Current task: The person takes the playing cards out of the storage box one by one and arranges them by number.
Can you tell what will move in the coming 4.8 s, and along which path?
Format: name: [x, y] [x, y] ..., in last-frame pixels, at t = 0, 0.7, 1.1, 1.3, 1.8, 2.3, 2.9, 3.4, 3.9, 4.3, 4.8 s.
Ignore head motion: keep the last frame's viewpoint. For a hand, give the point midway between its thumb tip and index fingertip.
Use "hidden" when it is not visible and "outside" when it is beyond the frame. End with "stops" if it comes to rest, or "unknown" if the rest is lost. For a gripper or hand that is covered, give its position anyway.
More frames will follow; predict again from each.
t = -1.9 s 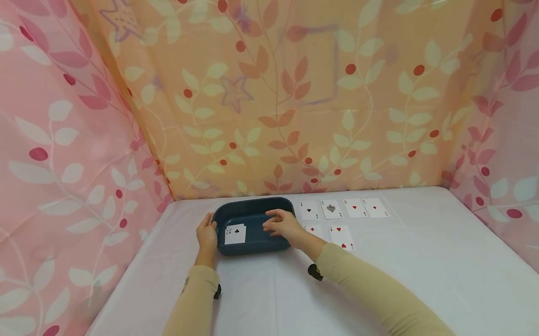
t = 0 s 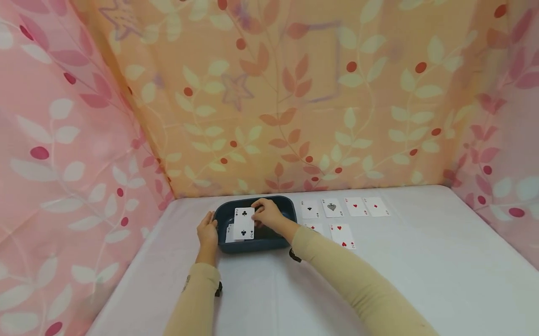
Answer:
two of clubs playing card: [244, 223] [265, 216] [276, 217] [280, 217] [292, 218] [300, 219] [313, 219] [325, 220] [339, 222] [349, 223] [358, 227]
right hand: [249, 214] [272, 206] [283, 207] [287, 207] [299, 207] [309, 209] [321, 209] [334, 211] [346, 210] [355, 212] [364, 215]

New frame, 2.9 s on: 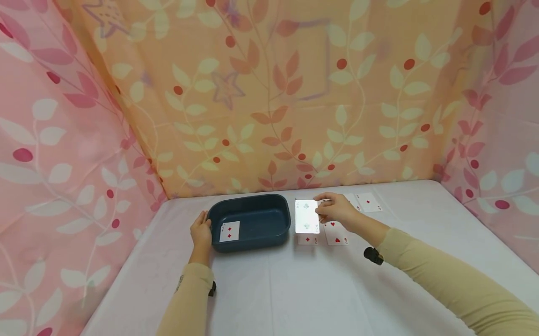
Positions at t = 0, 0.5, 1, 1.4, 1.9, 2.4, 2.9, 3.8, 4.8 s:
two of clubs playing card: [307, 217] [318, 217] [332, 218] [341, 219] [351, 223] [357, 226] [363, 229] stops
right hand: [314, 206] [326, 207] [339, 207] [348, 208] [356, 211] [363, 215] [370, 219] [364, 219] [284, 209]

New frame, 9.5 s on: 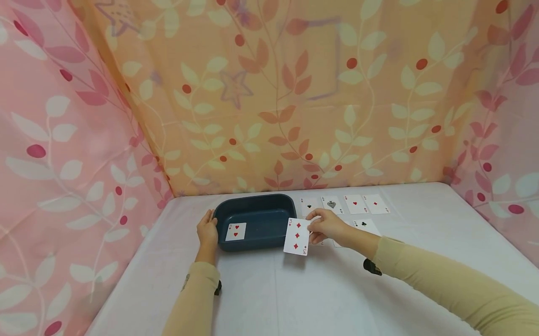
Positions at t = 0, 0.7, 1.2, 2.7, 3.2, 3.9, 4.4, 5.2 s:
three of diamonds playing card: [297, 236] [313, 249] [321, 260] [318, 264] stops
right hand: [306, 225] [319, 237] [325, 247] [290, 221] [264, 217] [240, 230] stops

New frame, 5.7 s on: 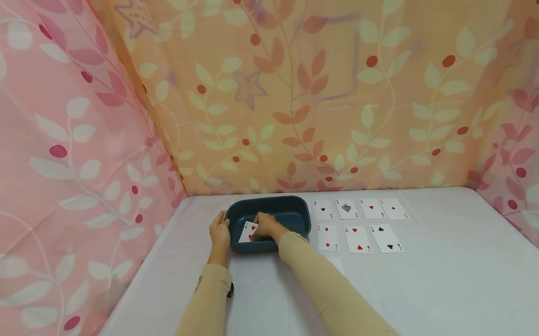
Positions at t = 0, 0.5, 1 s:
right hand: [252, 234] [248, 221] unknown

